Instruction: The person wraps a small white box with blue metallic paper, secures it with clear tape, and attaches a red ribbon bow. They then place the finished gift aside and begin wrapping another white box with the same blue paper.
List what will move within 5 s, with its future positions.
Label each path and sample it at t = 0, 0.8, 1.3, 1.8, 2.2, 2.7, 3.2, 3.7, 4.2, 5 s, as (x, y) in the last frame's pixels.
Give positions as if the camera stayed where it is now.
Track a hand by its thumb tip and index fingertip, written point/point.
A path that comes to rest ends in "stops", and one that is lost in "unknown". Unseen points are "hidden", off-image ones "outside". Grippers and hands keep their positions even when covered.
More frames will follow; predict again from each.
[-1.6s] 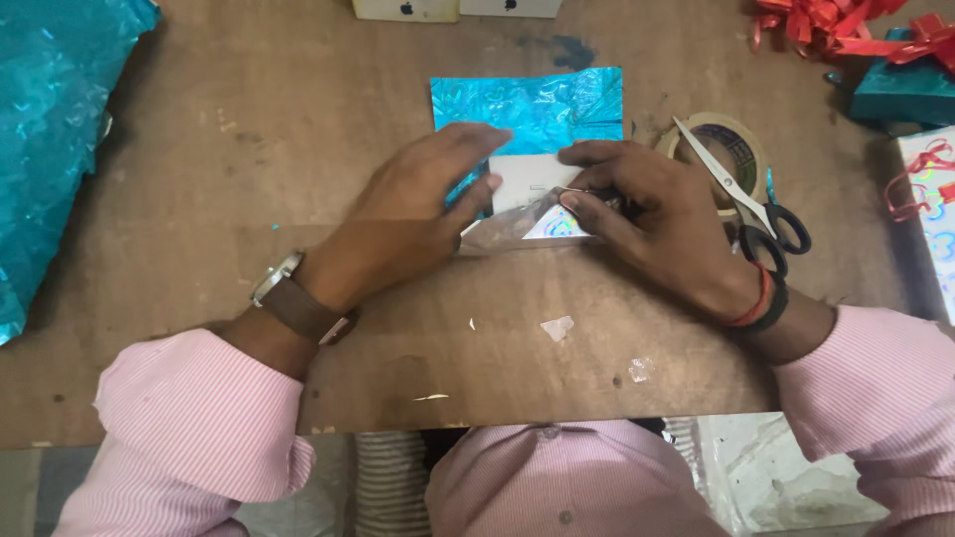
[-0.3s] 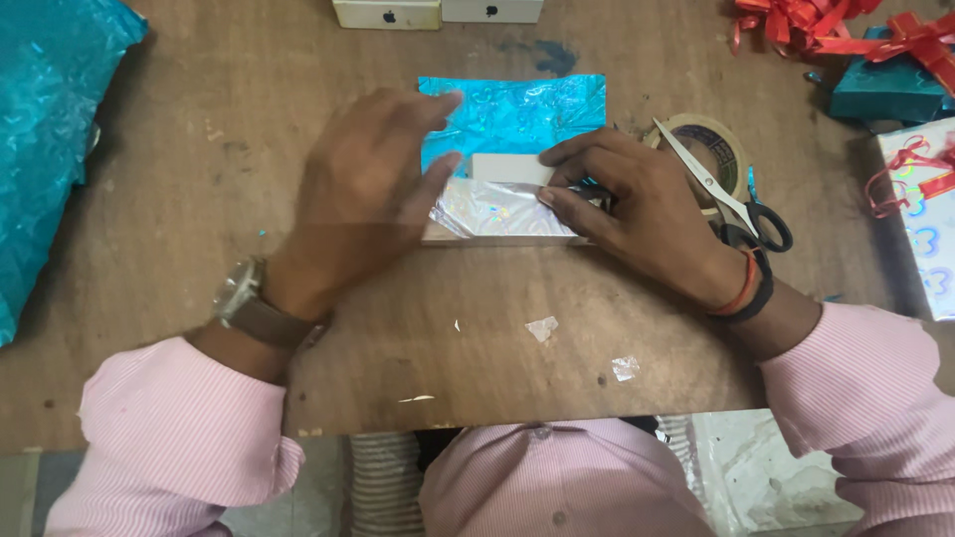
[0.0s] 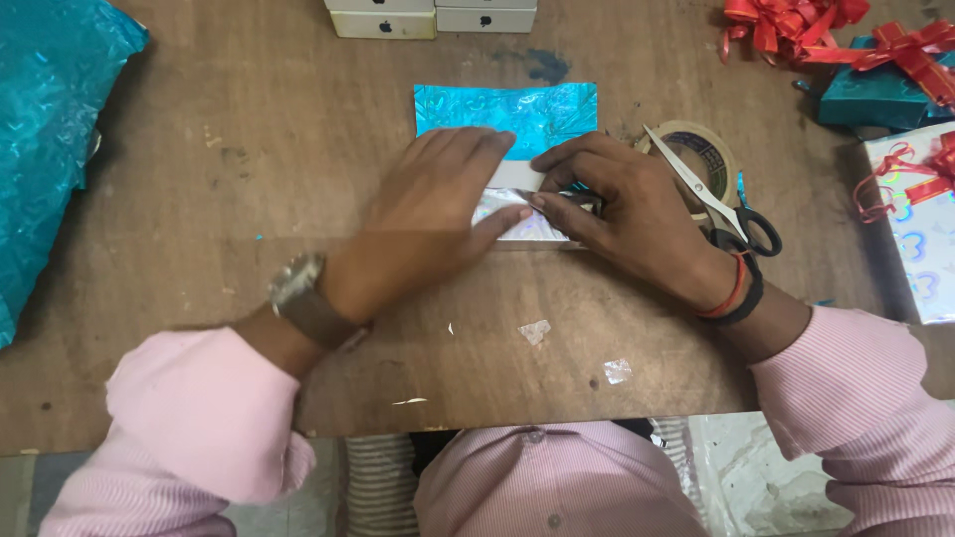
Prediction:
blue and silver wrapping paper piece: (522, 146) (518, 147) (515, 148) (516, 147) (516, 145) (513, 146) (514, 145) (443, 152) stops
small white box: (513, 178) (524, 172) (522, 172) (520, 169) (521, 169) (521, 169) (518, 164) (539, 170) stops
black-handled scissors: (716, 206) (716, 206) (716, 206) (716, 206) (716, 206) (716, 206) (716, 206) (716, 206) (716, 206) (718, 178)
left hand: (523, 211)/(516, 136) (517, 202)/(509, 153) (513, 201)/(505, 155) (511, 199)/(503, 154) (510, 199)/(502, 154) (511, 193)/(502, 155) (497, 172)/(500, 144) (577, 178)/(560, 99) (546, 92)/(545, 71) (590, 175)/(592, 137)
right hand: (539, 207)/(550, 187) (577, 206)/(569, 160) (604, 187)/(596, 149) (629, 147)/(625, 108) (592, 202)/(586, 139) (598, 167)/(610, 134) (541, 246)/(536, 187) (556, 252)/(530, 187) (568, 242)/(564, 167) (682, 230)/(695, 196)

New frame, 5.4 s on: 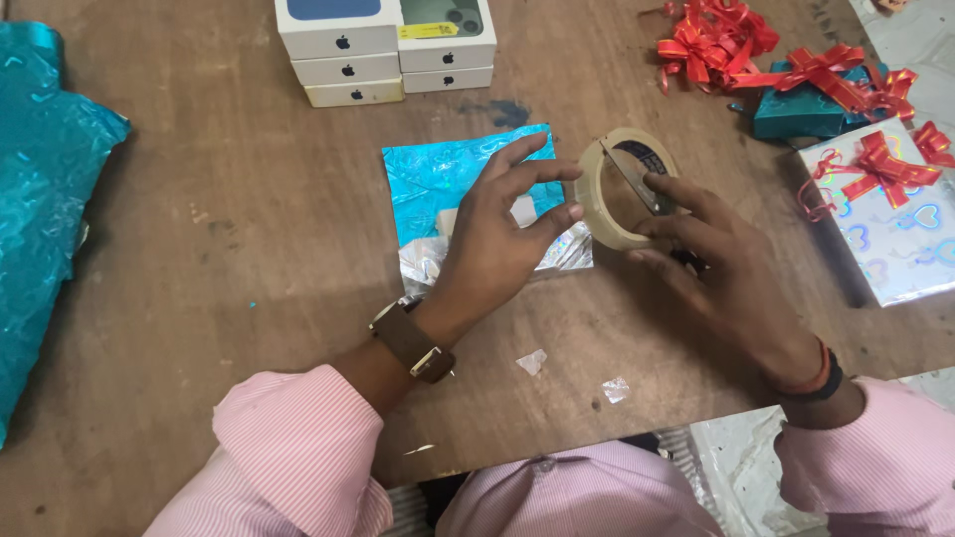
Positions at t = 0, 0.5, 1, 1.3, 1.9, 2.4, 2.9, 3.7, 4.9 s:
roll of clear tape: (627, 188) (619, 213) (596, 252) (590, 247) (593, 255) (586, 249) (590, 242) (589, 239) (651, 179)
black-handled scissors: (657, 209) (662, 229) (621, 269) (622, 268) (638, 282) (701, 294) (601, 273) (603, 267) (716, 140)
piece of clear tape: hidden hidden (555, 202) (548, 201) (548, 199) (548, 196) (553, 186) (531, 154) (549, 160)
left hand: (580, 215)/(574, 173) (561, 194)/(553, 185) (542, 174)/(534, 170) (539, 175)/(531, 167) (532, 178)/(528, 165) (537, 175)/(529, 163) (546, 178)/(541, 165) (523, 157)/(522, 153) (541, 160)/(530, 159)
right hand: (640, 263)/(640, 231) (640, 285)/(649, 252) (618, 321)/(617, 290) (627, 324)/(627, 268) (682, 338)/(665, 281) (784, 320)/(646, 324) (680, 266)/(567, 306) (653, 273)/(573, 295) (685, 168)/(711, 149)

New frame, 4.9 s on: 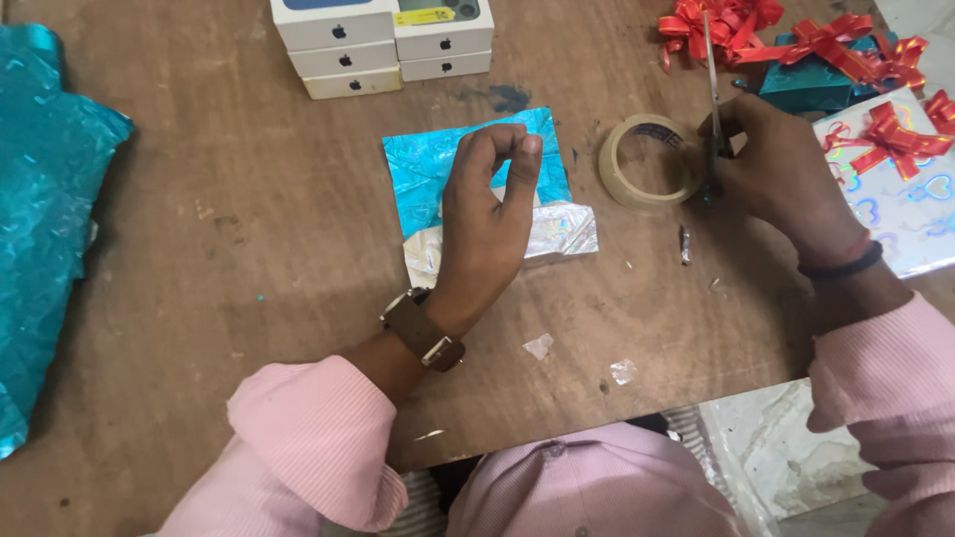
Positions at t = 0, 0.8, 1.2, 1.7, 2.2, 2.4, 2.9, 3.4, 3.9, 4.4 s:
black-handled scissors: (715, 119) (689, 175) (684, 172) (739, 194) stops
piece of clear tape: (543, 145) (565, 150) (554, 148) (549, 151) (559, 155) (563, 152) (577, 152) (566, 172) (559, 158) (550, 163)
left hand: (534, 145)/(524, 145) (553, 151)/(539, 151) (547, 149)/(528, 134) (542, 147)/(533, 142) (552, 155)/(542, 146) (556, 159)/(542, 149) (524, 139)/(548, 172) (556, 163)/(551, 172) (531, 151)/(534, 157) (545, 156)/(542, 157)
right hand: (684, 150)/(710, 129) (716, 219)/(690, 160) (709, 224)/(689, 171) (547, 173)/(562, 134) (579, 156)/(580, 145) (585, 153)/(582, 144) (593, 144)/(604, 130) (576, 176)/(593, 156) (584, 178)/(596, 151) (551, 199)/(558, 155)

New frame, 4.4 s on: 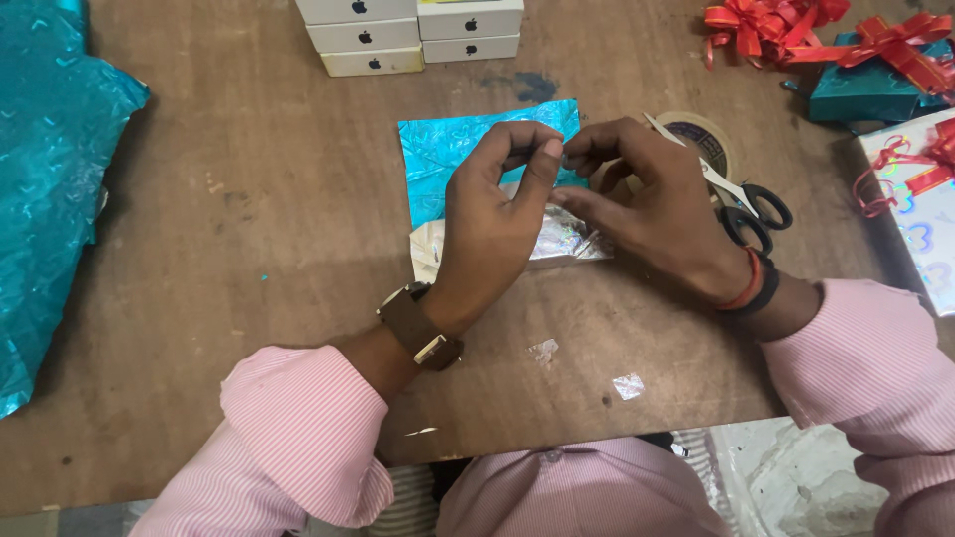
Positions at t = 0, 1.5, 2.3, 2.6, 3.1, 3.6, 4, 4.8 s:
blue and silver wrapping paper piece: (440, 186) (440, 186) (510, 160) (500, 171) (498, 177) (485, 180) (476, 177) (470, 179)
small white box: (510, 191) (510, 191) (513, 194) (506, 192) (500, 194) (488, 194) (479, 194) (480, 195)
piece of clear tape: (564, 155) (570, 152) (531, 113) (532, 111) (516, 146) (508, 186) (500, 197) (500, 202)
left hand: (558, 147)/(556, 148) (557, 155)/(554, 144) (550, 189)/(511, 125) (498, 219)/(470, 184) stops
right hand: (563, 193)/(575, 147) (583, 158)/(589, 142) (526, 216)/(543, 110) (531, 201)/(549, 105) (538, 186)/(542, 144) (525, 207)/(525, 182) (512, 211)/(505, 176) (510, 209)/(500, 176)

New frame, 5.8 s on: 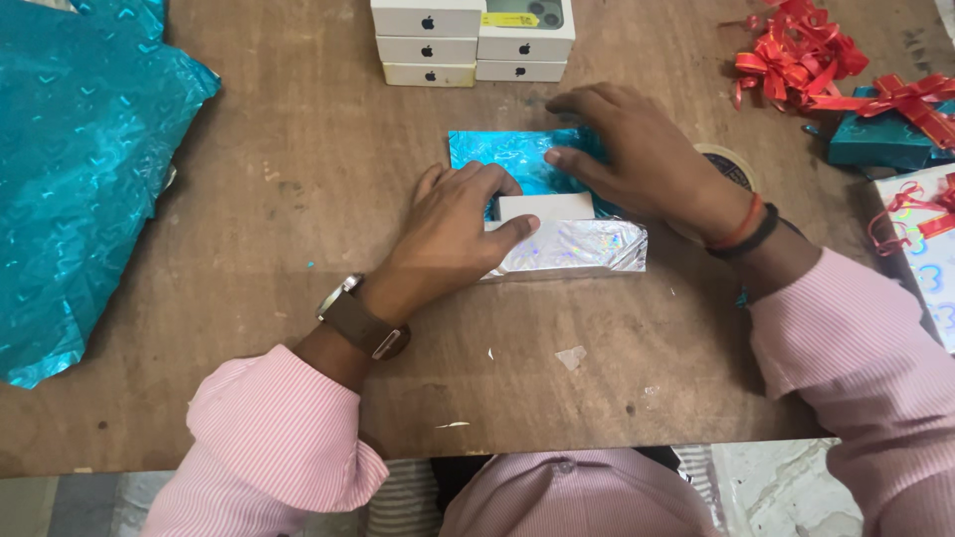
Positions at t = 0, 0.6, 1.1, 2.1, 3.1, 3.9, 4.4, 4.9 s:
blue and silver wrapping paper piece: (542, 188) (547, 189) (560, 229) (557, 246) (525, 222) (532, 228) (548, 222) (556, 219)
small white box: (546, 207) (546, 207) (525, 210) hidden hidden hidden hidden hidden
left hand: (529, 225)/(511, 201) (532, 227)/(500, 128) (538, 229)/(476, 83) (557, 282)/(540, 194) (481, 251)/(475, 169) (462, 186)/(470, 147) (543, 275)/(536, 178) (549, 267)/(534, 190)
right hand: (554, 160)/(552, 109) (540, 157)/(541, 135) (561, 199)/(552, 183) (571, 242)/(560, 216) (556, 238)/(547, 211) (558, 238)/(551, 214) (557, 243)/(545, 203) (601, 224)/(582, 191)

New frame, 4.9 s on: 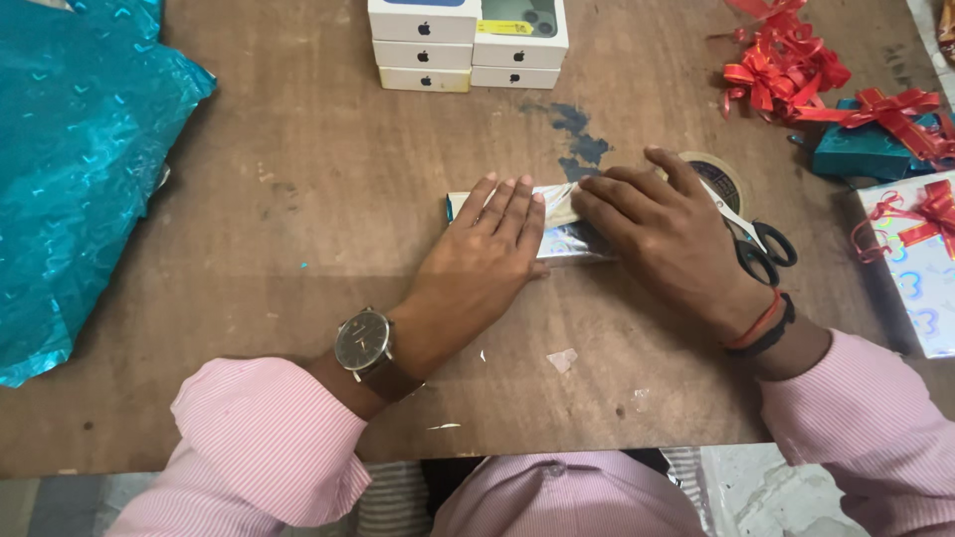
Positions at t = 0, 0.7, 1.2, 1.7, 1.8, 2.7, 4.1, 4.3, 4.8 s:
blue and silver wrapping paper piece: (554, 222) (548, 220) (550, 219) (552, 219) (554, 217) (555, 199) stops
roll of clear tape: (707, 188) (707, 188) (707, 188) (707, 188) (707, 188) (707, 188) (677, 194) (659, 219) (646, 236)
black-handled scissors: (745, 231) (745, 231) (745, 231) (745, 231) (745, 231) (745, 231) (721, 197) (704, 216) (695, 237)
left hand: (546, 270)/(532, 194) (540, 263)/(527, 199) (544, 261)/(526, 200) (543, 259)/(528, 202) (537, 257)/(528, 200) (554, 262)/(578, 186) (581, 259)/(584, 180) (576, 245)/(573, 168) (537, 244)/(573, 206)
right hand: (598, 228)/(580, 195) (637, 217)/(613, 165) (616, 193)/(598, 166) (651, 185)/(639, 147) (638, 193)/(642, 129) (571, 261)/(563, 216) (704, 265)/(699, 229) (693, 285)/(680, 251) (690, 289)/(672, 264)

